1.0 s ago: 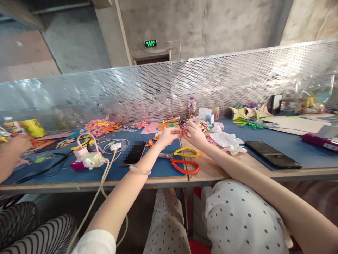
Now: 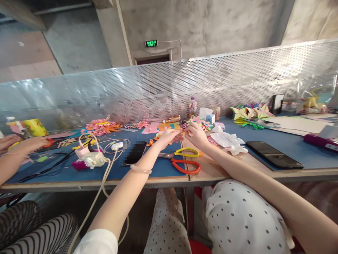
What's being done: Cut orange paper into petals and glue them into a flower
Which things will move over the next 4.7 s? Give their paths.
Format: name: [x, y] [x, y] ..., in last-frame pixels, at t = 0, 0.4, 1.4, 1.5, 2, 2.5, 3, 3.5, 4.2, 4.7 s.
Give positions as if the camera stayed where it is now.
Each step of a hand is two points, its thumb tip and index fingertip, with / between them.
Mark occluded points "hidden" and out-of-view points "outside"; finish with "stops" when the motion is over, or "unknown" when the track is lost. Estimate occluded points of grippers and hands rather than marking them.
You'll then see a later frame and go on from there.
left hand: [183, 129]/[183, 135] [183, 130]/[184, 134] [182, 135]/[183, 138] [182, 135]/[183, 138] [182, 136]/[184, 139] [180, 134]/[182, 137] [181, 133]/[183, 136] [181, 134]/[182, 138] stops

